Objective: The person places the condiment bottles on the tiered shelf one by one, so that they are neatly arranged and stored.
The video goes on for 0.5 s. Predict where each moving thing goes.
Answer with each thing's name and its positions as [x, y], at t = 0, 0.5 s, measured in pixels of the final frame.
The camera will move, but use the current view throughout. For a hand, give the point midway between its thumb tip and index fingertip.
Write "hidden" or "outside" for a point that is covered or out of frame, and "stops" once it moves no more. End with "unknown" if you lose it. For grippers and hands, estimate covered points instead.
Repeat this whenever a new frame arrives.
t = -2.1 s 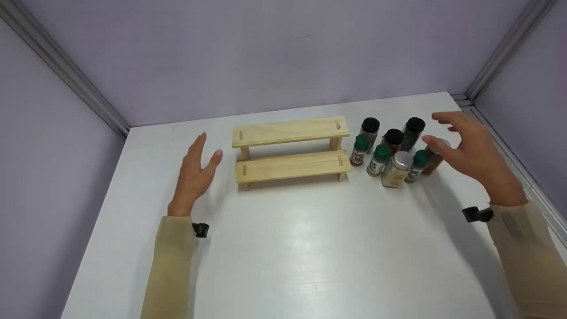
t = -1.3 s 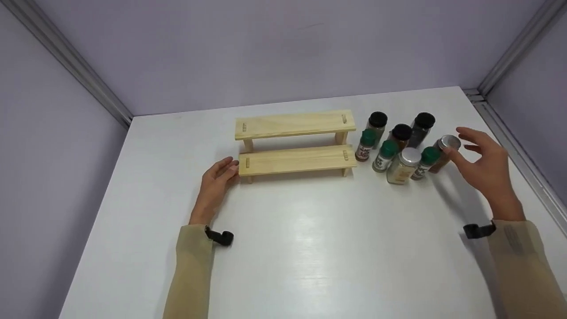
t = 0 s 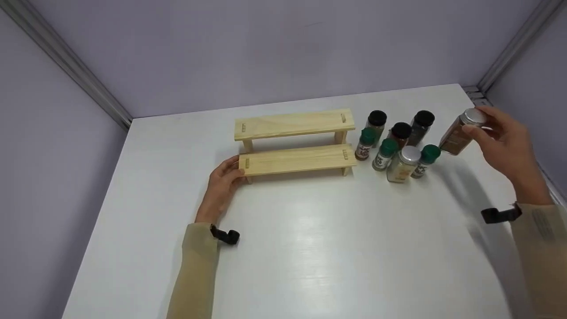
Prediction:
silver-capped jar of brown spice: [462, 131] [460, 110]
right hand: [465, 117] [466, 93]

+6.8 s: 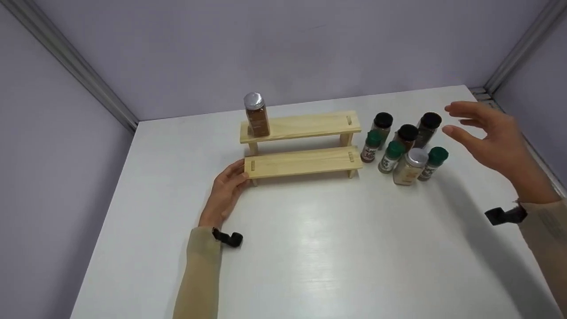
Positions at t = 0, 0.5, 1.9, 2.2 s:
green-capped spice bottle: [432, 164] [432, 164] [453, 136] [455, 124]
right hand: [444, 118] [434, 146] [456, 126] [458, 111]

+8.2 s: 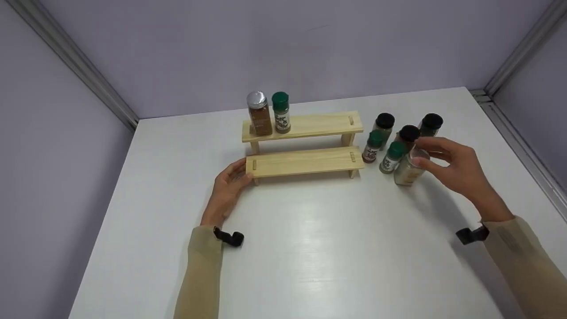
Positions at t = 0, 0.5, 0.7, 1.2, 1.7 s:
silver-capped jar of pale spice: [411, 168] [412, 167] [412, 167] [424, 164] [434, 147]
right hand: [415, 151] [413, 159] [413, 159] [425, 156] [435, 136]

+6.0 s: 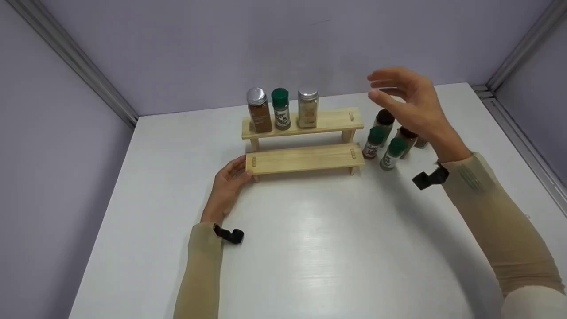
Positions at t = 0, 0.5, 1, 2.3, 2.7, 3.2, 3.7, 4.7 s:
green-capped spice bottle: [392, 154] [392, 154] [392, 154] [392, 154] [397, 148] [401, 139] [384, 117] [344, 95]
right hand: [369, 86] [405, 120] [399, 137] [393, 145] [400, 137] [404, 126] [384, 100] [342, 81]

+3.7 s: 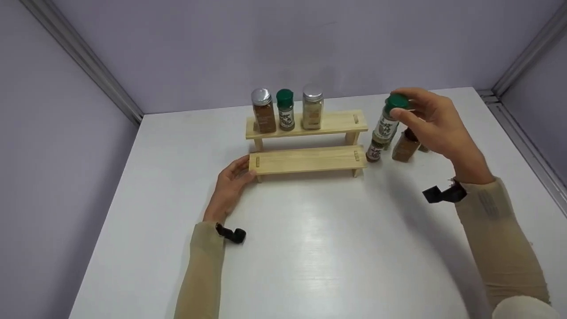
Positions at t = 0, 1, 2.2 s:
green-capped spice bottle: [389, 120] [349, 97] [341, 105]
right hand: [389, 103] [347, 83] [357, 79]

